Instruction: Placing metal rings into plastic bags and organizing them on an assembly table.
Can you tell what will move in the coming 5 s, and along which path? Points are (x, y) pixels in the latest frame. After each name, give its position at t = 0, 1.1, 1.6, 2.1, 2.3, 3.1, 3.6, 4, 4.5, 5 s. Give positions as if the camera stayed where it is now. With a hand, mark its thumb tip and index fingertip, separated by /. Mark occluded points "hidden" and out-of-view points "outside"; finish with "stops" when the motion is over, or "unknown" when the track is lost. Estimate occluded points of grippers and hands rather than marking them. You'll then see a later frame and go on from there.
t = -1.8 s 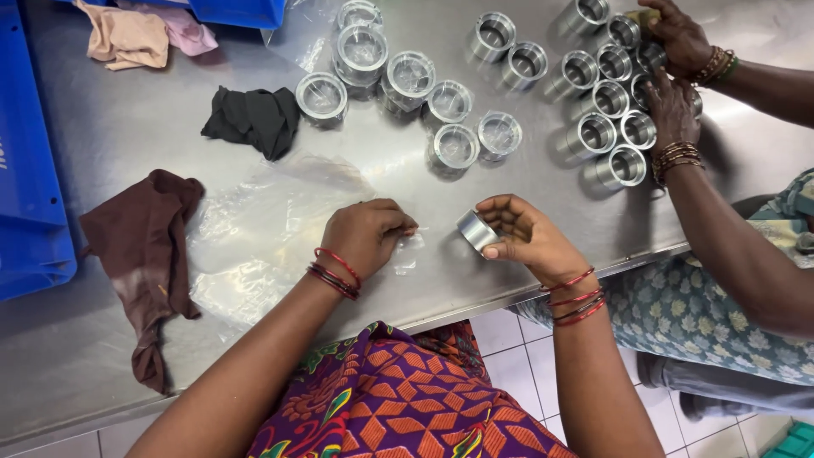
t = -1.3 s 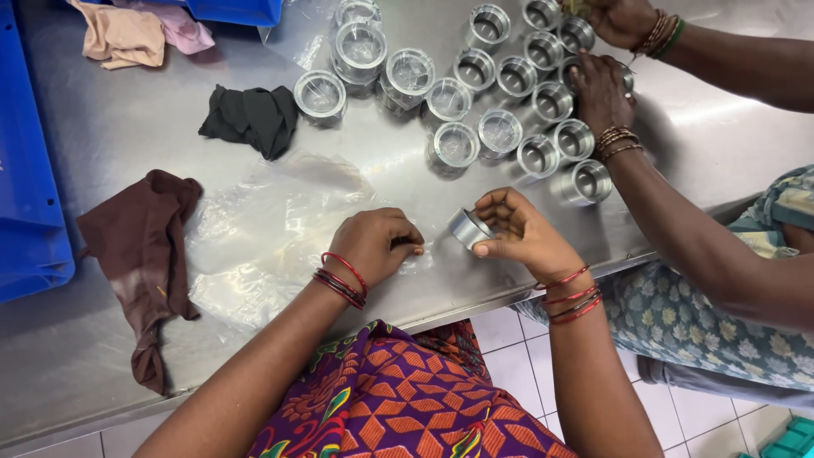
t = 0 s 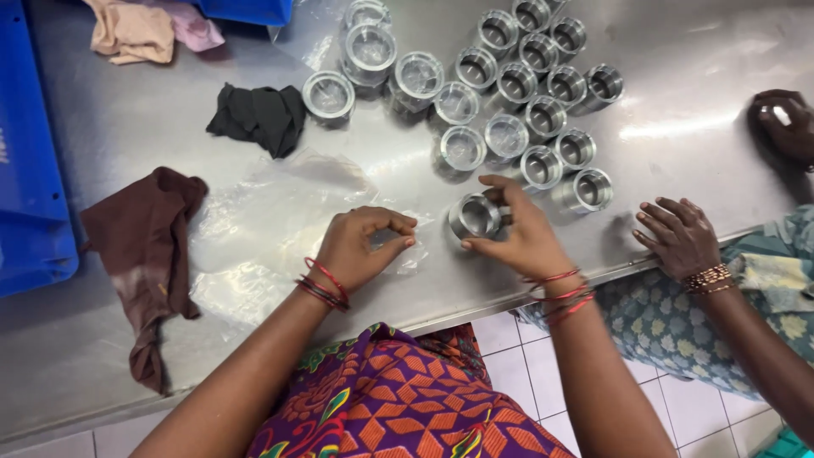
metal ring: (474, 218) hidden (416, 229) (367, 147) stops
stack of clear plastic bags: (282, 239) (282, 239) (282, 239) (282, 239) (282, 239) (282, 239) (282, 239) (282, 239) (282, 239) (303, 245)
clear plastic bag: (404, 248) (424, 219) (416, 233) (368, 149) stops
left hand: (409, 241)/(407, 233) (411, 230)/(409, 221) (394, 245)/(400, 233) (419, 278)/(405, 275) (414, 243)/(399, 234) (417, 261)/(408, 240) (309, 190)/(323, 186) (408, 226)/(417, 196) (369, 196)/(374, 191) (317, 215)/(269, 150)
right hand: (466, 245)/(484, 179) (394, 240)/(398, 201) (428, 212)/(411, 212) (451, 185)/(431, 153) (490, 209)/(475, 197) (427, 249)/(432, 250) (446, 241)/(447, 240) (431, 251)/(434, 251) (448, 249)/(469, 229) (355, 260)/(392, 217)

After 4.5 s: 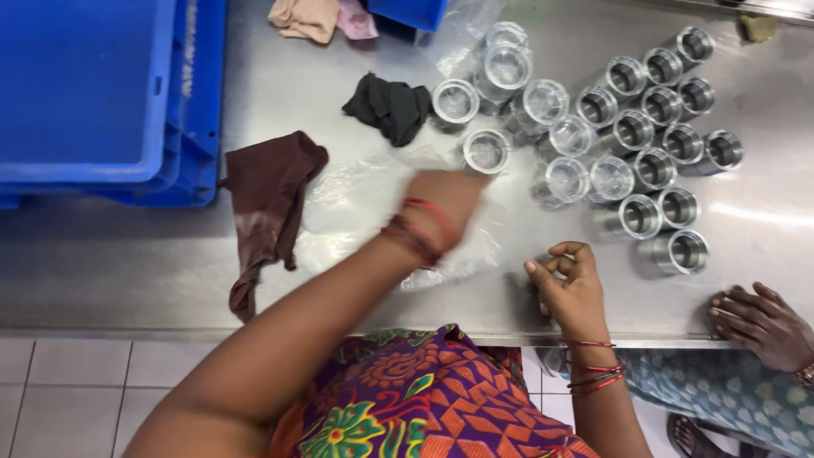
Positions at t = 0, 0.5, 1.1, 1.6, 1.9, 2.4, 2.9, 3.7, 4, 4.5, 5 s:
metal ring: (636, 216) (636, 216) (636, 216) (636, 216) (636, 216) (636, 216) (636, 216) (636, 216) (636, 216) (620, 229) (606, 241)
bagged metal ring: (565, 181) (565, 181) (565, 181) (565, 181) (565, 181) (565, 181) (565, 181) (534, 183) (498, 146) (495, 118) (495, 118)
bagged metal ring: (570, 137) (570, 137) (570, 137) (570, 137) (570, 137) (570, 137) (570, 137) (570, 137) (534, 112) (534, 91) (534, 91)
stack of clear plastic bags: (375, 223) (409, 226) (405, 222) (403, 213) (402, 223) (408, 213) (383, 256) (371, 237) stops
left hand: (471, 197)/(474, 194) (418, 204)/(393, 135) (413, 193)/(407, 175) (406, 139)/(410, 149) (394, 136)/(412, 137) (423, 127)/(423, 151) (452, 213)/(419, 224) (428, 292)/(432, 269) (441, 283)/(445, 266) (461, 286)/(478, 267) (499, 249)/(505, 227)
right hand: (530, 265)/(553, 252) (441, 253)/(484, 222) (466, 231)/(474, 186) (407, 166)/(416, 175) (379, 156)/(381, 147) (394, 188)/(396, 176) (546, 222)/(582, 152) (544, 215)/(557, 154) (494, 179)/(522, 129) (586, 178)/(599, 144) (584, 277)/(607, 226)

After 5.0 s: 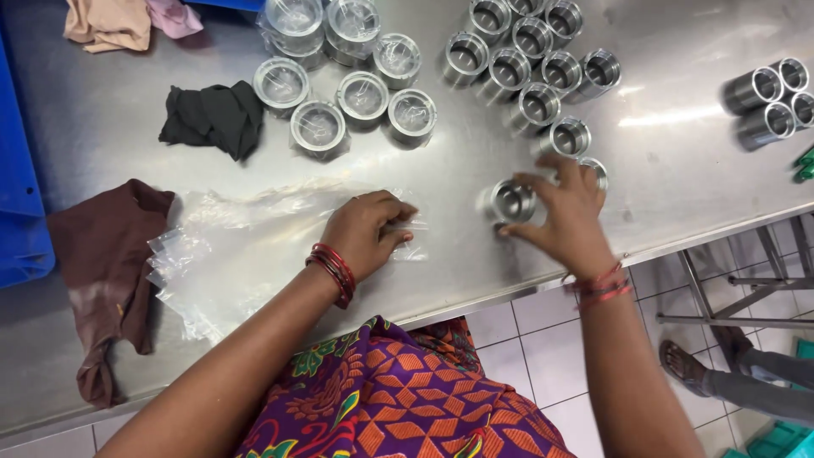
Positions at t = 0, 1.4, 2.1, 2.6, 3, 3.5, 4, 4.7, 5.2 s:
metal ring: (510, 202) (496, 214) stops
clear plastic bag: hidden (383, 227) (369, 236) (372, 248) (379, 247) (358, 239) (361, 233) (366, 242) (384, 241)
left hand: (411, 235)/(413, 210) (328, 179)/(335, 167) (331, 202)/(325, 183) (375, 157)/(374, 192) (352, 151)/(373, 175) (387, 192)/(371, 177) (388, 200)/(391, 170) (382, 193)/(384, 185) (400, 218)/(395, 203)
right hand: (505, 239)/(514, 183) (424, 214)/(420, 223) (428, 218)/(421, 220) (375, 179)/(386, 201) (375, 169)/(385, 186) (397, 220)/(396, 222) (406, 217)/(397, 213) (405, 214)/(395, 222) (417, 218)/(426, 225)

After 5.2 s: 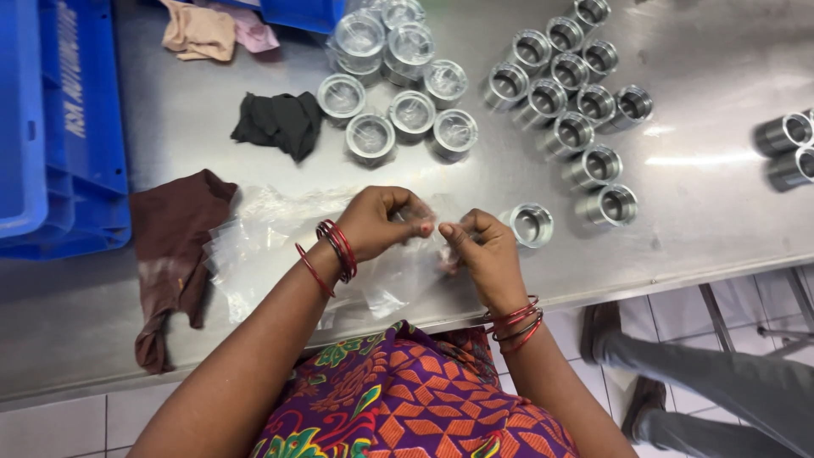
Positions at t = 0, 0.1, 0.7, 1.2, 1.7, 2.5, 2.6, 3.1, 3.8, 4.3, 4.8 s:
metal ring: (529, 225) (529, 225) (521, 227) (458, 233) (465, 209) (477, 170) stops
stack of clear plastic bags: (293, 254) (293, 254) (293, 254) (293, 254) (293, 254) (293, 254) (293, 254) (307, 254) (318, 266) (321, 275) (332, 278)
clear plastic bag: (413, 248) (420, 245) (413, 215) (435, 239) (477, 241) (477, 172) stops
left hand: (430, 227)/(426, 214) (440, 225)/(423, 216) (454, 245)/(454, 238) (442, 229)/(447, 219) (461, 228)/(456, 222) (397, 253)/(392, 248) (404, 244)/(398, 242) (369, 252)/(368, 206) (347, 246)/(334, 190) (348, 262)/(349, 228) (368, 243)/(352, 219)
right hand: (445, 229)/(453, 237) (446, 237)/(451, 242) (500, 253)/(520, 198) (475, 236)/(486, 222) (438, 231)/(449, 207) (482, 214)/(487, 176) (471, 222)/(474, 197) (392, 259)/(388, 254) (386, 274)/(407, 249) (383, 296)/(400, 260) (418, 263)/(410, 224)

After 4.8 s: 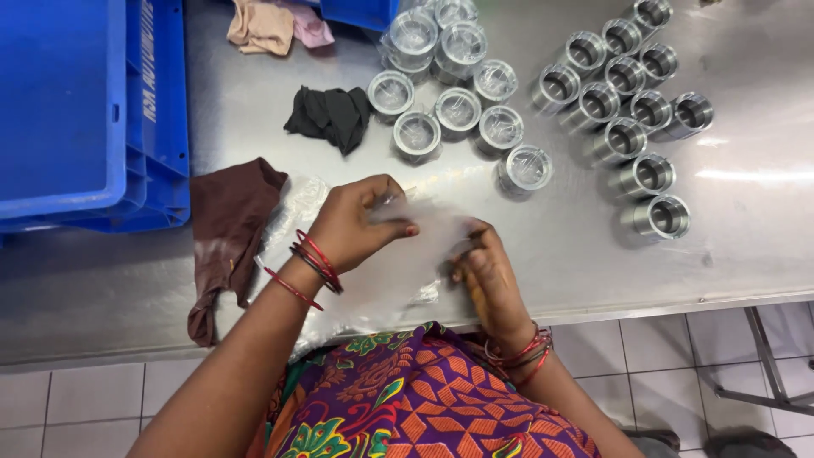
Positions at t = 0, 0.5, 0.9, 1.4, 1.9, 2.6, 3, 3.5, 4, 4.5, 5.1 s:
metal ring: (661, 218) (661, 218) (661, 218) (661, 218) (661, 218) (652, 220) (580, 247) (550, 264) (501, 235) (526, 239) (554, 245)
stack of clear plastic bags: (375, 267) (391, 261) (396, 258) (391, 251) (370, 249) (351, 250) stops
clear plastic bag: hidden hidden hidden hidden hidden (510, 252) (514, 257) (512, 256) (504, 242) (552, 250) (553, 245)
left hand: (413, 236)/(399, 212) (451, 185)/(458, 203) (447, 159)/(461, 178) (466, 153)/(463, 180) (488, 222)/(488, 210) (505, 251)/(495, 249) (515, 260)/(510, 254) (512, 251)/(511, 244) (502, 234)/(502, 226) (538, 221)/(534, 217) (498, 265)/(501, 253)
right hand: (462, 260)/(455, 222) (451, 207)/(454, 219) (451, 200)/(454, 215) (470, 187)/(471, 197) (480, 254)/(490, 255) (614, 230)/(672, 203) (547, 266)/(585, 228) (551, 279)/(554, 239) (502, 255)/(510, 231) (493, 241)/(509, 191) (534, 249)/(547, 247)

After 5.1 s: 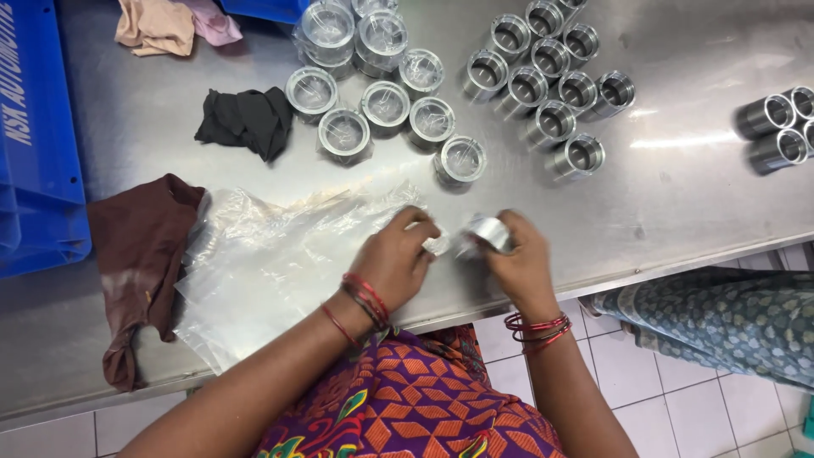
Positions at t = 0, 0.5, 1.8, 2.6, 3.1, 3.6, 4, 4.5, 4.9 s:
metal ring: (487, 233) (499, 149) stops
metal ring: (580, 155) (580, 155) (450, 211) (475, 102) stops
metal ring: (552, 122) (552, 122) (552, 122) (552, 122) (511, 214) (470, 220) (439, 225) (469, 150) (457, 163)
clear plastic bag: (485, 234) (499, 152) stops
clear plastic bag: hidden (415, 238) (453, 233) (475, 105) stops
clear plastic bag: hidden hidden hidden (420, 246) (419, 248) (448, 235) (437, 235) (466, 154) (456, 165)
left hand: (437, 260)/(439, 247) (428, 216)/(417, 210) (435, 258)/(436, 247) (437, 250)/(433, 241) (436, 237)/(436, 231) (444, 213)/(447, 203) (411, 250)/(417, 240) (411, 245)/(416, 242) (426, 248)/(421, 241)
right hand: (474, 237)/(487, 233) (544, 187)/(591, 157) (434, 237)/(443, 200) (527, 161)/(555, 125) (520, 236)/(524, 182) (442, 275)/(440, 196) (443, 242)/(432, 205) (481, 174)/(470, 147) (514, 134)/(508, 94)

